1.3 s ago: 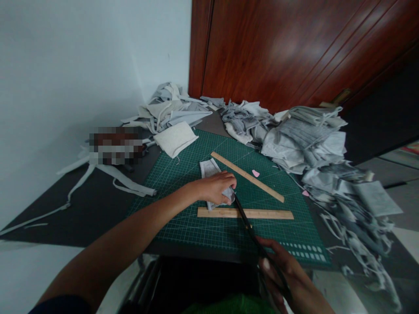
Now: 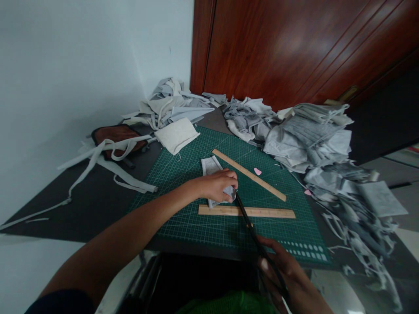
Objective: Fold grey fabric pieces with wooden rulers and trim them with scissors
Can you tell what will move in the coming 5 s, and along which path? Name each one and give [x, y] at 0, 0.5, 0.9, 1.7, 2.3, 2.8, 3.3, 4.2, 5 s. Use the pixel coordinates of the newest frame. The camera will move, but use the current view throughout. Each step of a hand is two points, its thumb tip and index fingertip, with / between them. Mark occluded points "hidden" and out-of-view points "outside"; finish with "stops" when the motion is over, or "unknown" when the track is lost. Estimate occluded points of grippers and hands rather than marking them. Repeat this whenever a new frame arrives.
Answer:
right hand: [261, 256]/[254, 241] [265, 252]/[256, 239] [257, 246]/[252, 234] [258, 248]/[252, 235] [259, 248]/[253, 236] [260, 245]/[254, 235] [256, 246]/[251, 235] [259, 246]/[252, 235] [255, 248]/[250, 234]

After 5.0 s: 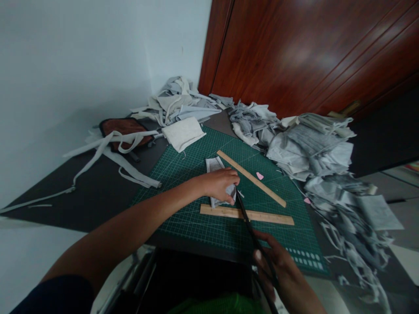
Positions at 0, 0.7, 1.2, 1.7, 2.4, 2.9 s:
black scissors: [250, 227] [260, 230] [262, 234] [266, 233] [280, 253] [254, 261]
folded grey fabric piece: [219, 181] [224, 187] [222, 180] [223, 182] [226, 184] [222, 192]
wooden ruler: [247, 215] [247, 215] [247, 215] [247, 215] [249, 217] [257, 223]
left hand: [231, 204]/[235, 190] [224, 209]/[231, 195] [234, 191]/[230, 185] unknown
right hand: [256, 250]/[249, 236] [275, 256]/[261, 243] [277, 264]/[264, 248] [279, 252]/[266, 241] [293, 271]/[277, 259] [274, 299]/[258, 274]

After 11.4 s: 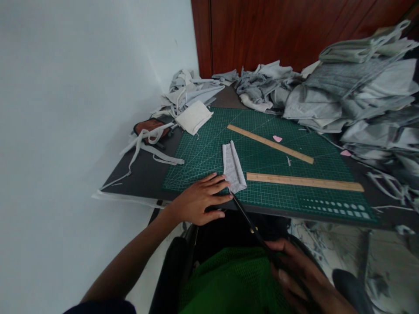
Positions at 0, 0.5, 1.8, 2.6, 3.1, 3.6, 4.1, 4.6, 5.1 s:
right hand: [275, 266]/[264, 251] [277, 271]/[263, 254] [274, 274]/[261, 258] unknown

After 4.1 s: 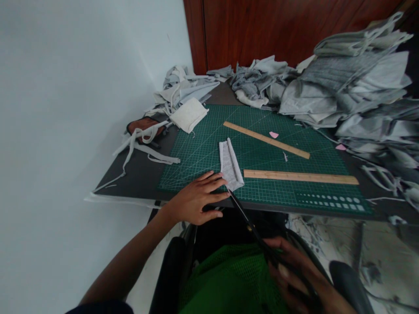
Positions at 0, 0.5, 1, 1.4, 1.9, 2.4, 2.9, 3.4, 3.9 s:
black scissors: [253, 230] [252, 228] [252, 229] [252, 228] [252, 225] stops
right hand: [277, 262]/[263, 249] [273, 256]/[259, 245] [272, 258]/[259, 246] [274, 254]/[261, 242] [276, 248]/[260, 237] [275, 245]/[258, 235] [273, 245]/[259, 235] [270, 247]/[257, 237] [270, 247]/[260, 236]

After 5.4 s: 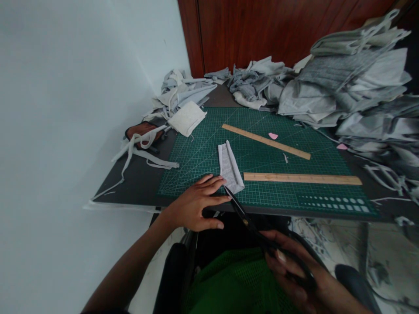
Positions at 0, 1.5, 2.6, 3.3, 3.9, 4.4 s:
black scissors: [250, 225] [250, 224] [250, 224] [268, 219] [259, 211] [257, 209]
left hand: [224, 231]/[232, 200] [224, 228]/[231, 199] [224, 228]/[231, 200] [226, 221]/[230, 185] [224, 196]/[224, 192] [203, 191]/[206, 195]
right hand: [276, 249]/[260, 237] [276, 245]/[260, 234] [273, 246]/[258, 234] [295, 246]/[276, 233] [275, 234]/[263, 219] [276, 229]/[262, 220]

